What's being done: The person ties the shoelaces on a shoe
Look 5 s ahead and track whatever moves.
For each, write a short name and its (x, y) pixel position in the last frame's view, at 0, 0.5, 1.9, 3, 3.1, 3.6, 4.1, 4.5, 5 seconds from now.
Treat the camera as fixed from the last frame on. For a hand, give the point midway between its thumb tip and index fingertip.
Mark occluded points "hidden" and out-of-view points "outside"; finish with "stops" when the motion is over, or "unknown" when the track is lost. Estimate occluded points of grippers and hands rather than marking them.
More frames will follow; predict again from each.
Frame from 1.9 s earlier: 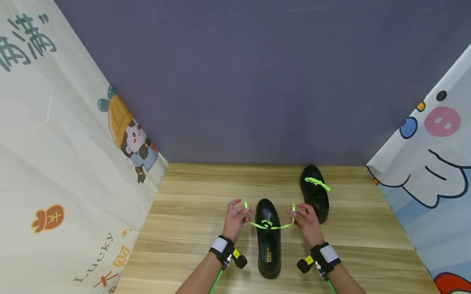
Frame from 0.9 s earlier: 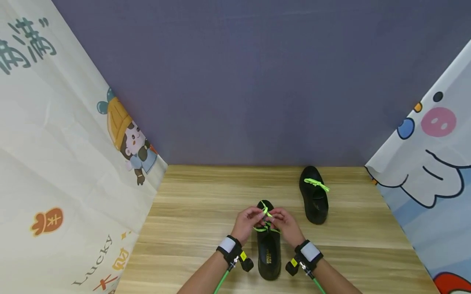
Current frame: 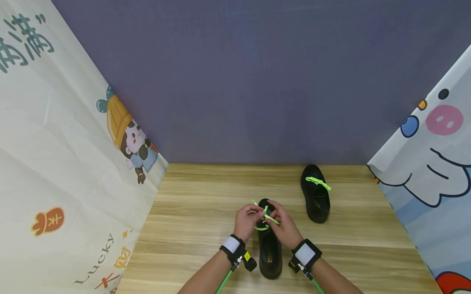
neon green shoelace: (266, 220) (266, 222) (268, 222) (268, 223) (268, 224) (269, 226) (267, 228) stops
left hand: (267, 212) (269, 215) (269, 216) (254, 222) (250, 223) (237, 228) (228, 231) (226, 233) (233, 227)
right hand: (270, 214) (267, 223) (269, 222) (289, 221) (292, 221) (307, 226) (313, 229) (313, 229) (310, 218)

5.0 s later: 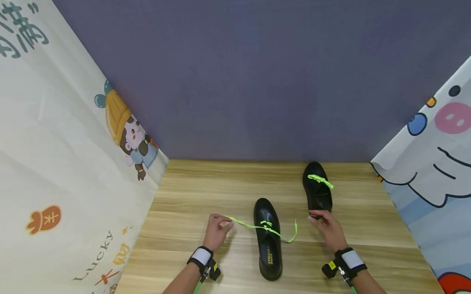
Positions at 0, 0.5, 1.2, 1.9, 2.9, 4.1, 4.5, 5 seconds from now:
left hand: (235, 225) (267, 227) (266, 233) (262, 236) (255, 229) (258, 215) (262, 215) (265, 215)
right hand: (312, 217) (277, 227) (278, 233) (277, 236) (288, 233) (280, 219) (279, 218) (275, 216)

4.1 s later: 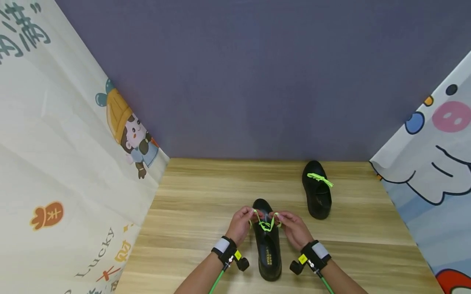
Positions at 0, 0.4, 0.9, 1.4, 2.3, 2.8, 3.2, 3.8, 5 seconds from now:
left hand: (257, 213) (261, 213) (264, 213) (265, 215) stops
right hand: (279, 217) (278, 216) (274, 214) (273, 214) (268, 217) (265, 218) (265, 219) stops

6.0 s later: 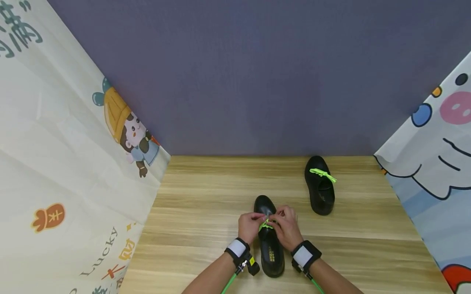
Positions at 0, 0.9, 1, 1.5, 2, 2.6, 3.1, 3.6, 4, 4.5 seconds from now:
left hand: (269, 219) (269, 218) (267, 218) (260, 225) (253, 228) (258, 227) (262, 224) stops
right hand: (271, 225) (272, 223) (273, 223) (279, 228) (284, 233) (282, 230) (275, 228) (282, 226) (284, 224) (272, 219)

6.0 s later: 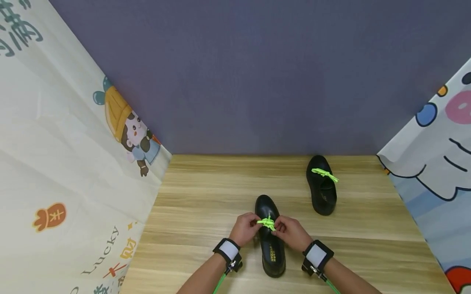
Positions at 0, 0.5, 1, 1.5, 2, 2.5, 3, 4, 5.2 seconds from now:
right hand: (276, 232) (280, 229) (282, 230) (280, 233) (281, 231) (272, 214) (264, 216) (278, 228) (283, 230)

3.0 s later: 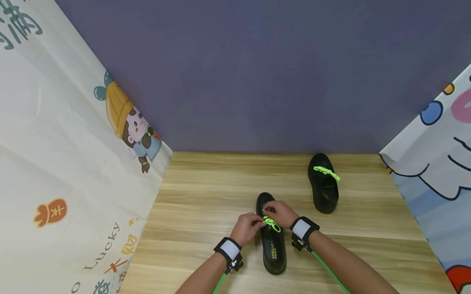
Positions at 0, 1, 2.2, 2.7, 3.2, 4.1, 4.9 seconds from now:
left hand: (268, 225) (268, 224) (263, 225) (263, 224) (269, 215) (265, 218) (266, 219)
right hand: (266, 214) (279, 226) (284, 228) (283, 226) (280, 228) (286, 223) (285, 226)

